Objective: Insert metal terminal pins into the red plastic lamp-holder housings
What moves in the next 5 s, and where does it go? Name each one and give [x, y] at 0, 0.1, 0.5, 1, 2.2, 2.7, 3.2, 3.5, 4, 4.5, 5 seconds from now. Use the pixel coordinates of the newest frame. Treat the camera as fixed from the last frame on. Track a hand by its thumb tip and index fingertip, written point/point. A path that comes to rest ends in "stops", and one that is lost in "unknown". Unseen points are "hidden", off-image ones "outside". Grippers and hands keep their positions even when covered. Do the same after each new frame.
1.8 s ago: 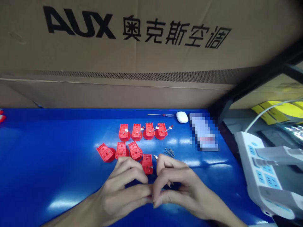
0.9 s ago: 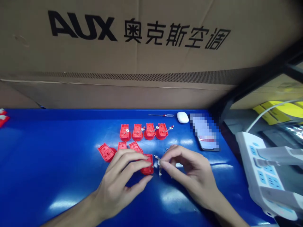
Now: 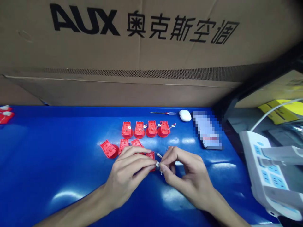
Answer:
red plastic lamp-holder housing: [151, 158] [150, 159] [150, 158] [150, 159] [150, 161] [148, 166] [148, 166] [148, 166] [148, 166] [148, 166] [150, 162]
left hand: [153, 167]/[158, 165] [153, 166]/[158, 165] [152, 169]/[159, 168] [152, 170]/[158, 169] [153, 171]/[157, 170] [143, 158]/[134, 144] [143, 160]/[137, 146] [144, 164]/[136, 144] [147, 167]/[142, 149] [146, 166]/[151, 161] [154, 173]/[159, 172]
right hand: [162, 167]/[165, 172] [163, 169]/[166, 176] [162, 171]/[165, 177] [160, 173]/[157, 173] [160, 177]/[158, 175] [160, 178]/[156, 177] [159, 179]/[156, 176] [160, 180]/[156, 177] [159, 179]/[156, 178] stops

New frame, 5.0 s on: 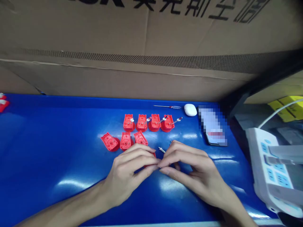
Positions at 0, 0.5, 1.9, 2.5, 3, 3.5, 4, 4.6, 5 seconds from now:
red plastic lamp-holder housing: [153, 156] [153, 157] [151, 164] [152, 162] stops
small white terminal piece: hidden [158, 166] [159, 165] [160, 163] [159, 164] [159, 163] [160, 163] [161, 162] [160, 159]
thin metal pin: hidden hidden hidden hidden hidden hidden hidden [173, 145] [170, 152]
left hand: [156, 167]/[163, 166] [155, 166]/[162, 166] [155, 168]/[160, 163] [153, 170]/[159, 155] [151, 167]/[159, 156] [152, 168]/[159, 156] stops
right hand: [164, 172]/[160, 170] [161, 171]/[158, 168] [160, 173]/[157, 165] [171, 153]/[164, 148] [182, 138]/[181, 140] [177, 142]/[178, 144] [180, 138]/[180, 141] [176, 151]/[174, 146] [174, 152]/[174, 148]

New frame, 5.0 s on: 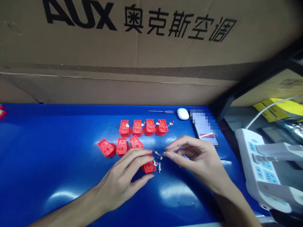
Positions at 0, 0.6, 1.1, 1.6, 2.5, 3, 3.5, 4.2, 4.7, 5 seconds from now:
red plastic lamp-holder housing: [149, 166] [148, 166] [149, 171] [149, 172] [150, 171] [150, 171] [151, 170] [155, 156] [162, 143] [160, 143]
small white terminal piece: [155, 163] [156, 166] [160, 172] [159, 172] [159, 171] [159, 172] [160, 172] [165, 164] [172, 147] [168, 148]
thin metal pin: [164, 155] [173, 177] hidden hidden hidden hidden hidden hidden hidden hidden
left hand: [149, 175]/[155, 162] [147, 172]/[154, 160] [149, 176]/[156, 164] [150, 177]/[156, 164] [147, 176]/[156, 164] [145, 176]/[155, 163] [145, 177]/[154, 162] [144, 171]/[145, 151] [138, 159]/[145, 154] [139, 159]/[146, 154]
right hand: [167, 155]/[167, 151] [175, 179]/[175, 176] [164, 186]/[152, 174] [164, 184]/[152, 173] [164, 189]/[152, 178] [156, 182]/[165, 165] [158, 186]/[156, 160] [159, 166]/[153, 144] [164, 152]/[162, 136] [162, 149]/[159, 135]

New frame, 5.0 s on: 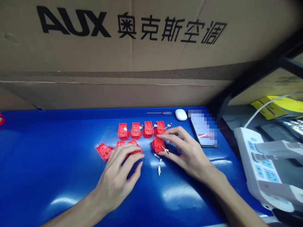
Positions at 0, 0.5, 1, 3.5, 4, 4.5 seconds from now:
red plastic lamp-holder housing: [135, 145] [135, 145] [135, 145] [136, 149] [143, 156] [142, 162]
small white terminal piece: [167, 151] [168, 144] [173, 142] stops
left hand: [138, 162]/[145, 157] [139, 162]/[145, 157] [138, 163]/[145, 157] [139, 163]/[146, 158] [142, 171]/[151, 167] [145, 168]/[147, 156]
right hand: [161, 152]/[157, 137] [161, 153]/[157, 138] [167, 150]/[161, 136] unknown

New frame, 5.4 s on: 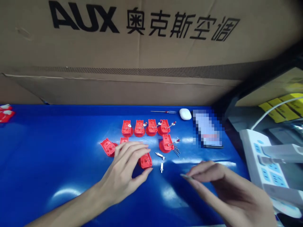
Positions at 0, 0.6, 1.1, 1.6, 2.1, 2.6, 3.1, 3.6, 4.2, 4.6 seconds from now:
thin metal spring pin: [185, 176] [152, 168] [151, 159] [151, 159] [149, 161] [149, 161] [152, 160] [152, 159] [151, 161] [151, 162]
left hand: [148, 166]/[150, 153] [143, 169]/[146, 168] [146, 164]/[148, 149] [147, 165]/[148, 150] [148, 165]/[148, 150] [147, 165]/[149, 150] [145, 167]/[139, 145] [144, 166]/[139, 146] [144, 166]/[142, 148] [144, 167]/[143, 149]
right hand: [191, 179]/[194, 181] [155, 174]/[147, 170] [156, 162]/[151, 161] [154, 162]/[149, 161] [153, 163]/[149, 161] [152, 163]/[152, 164] [153, 165]/[153, 162] [155, 161]/[153, 159] [154, 161]/[156, 164] [154, 161]/[158, 165]

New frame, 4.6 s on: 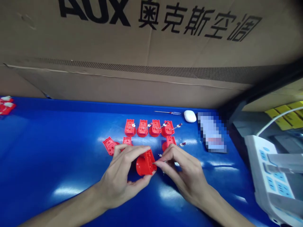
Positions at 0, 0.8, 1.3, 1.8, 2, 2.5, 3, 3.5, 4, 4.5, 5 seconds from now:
red plastic lamp-holder housing: [146, 163] [146, 164] [152, 165] [148, 158] stops
small white terminal piece: [164, 171] [164, 171] [164, 171] [162, 177] [160, 177] [164, 172] [161, 170] [157, 177] [156, 176] [155, 172] [159, 166]
left hand: [147, 168]/[147, 150] [147, 170]/[154, 150] [148, 171]/[161, 155] [151, 175]/[159, 161] [149, 172]/[158, 164] [150, 173]/[158, 166] [149, 173]/[157, 166] [151, 176]/[157, 176] [143, 172]/[154, 174] unknown
right hand: [158, 163]/[161, 167] [171, 164]/[172, 168] [168, 175]/[165, 172] [165, 183]/[164, 181] [163, 183]/[161, 180] [165, 178]/[166, 174] [162, 178]/[162, 171] [162, 184]/[157, 181] [158, 182]/[158, 175] [157, 177]/[155, 173] [161, 170]/[158, 167]

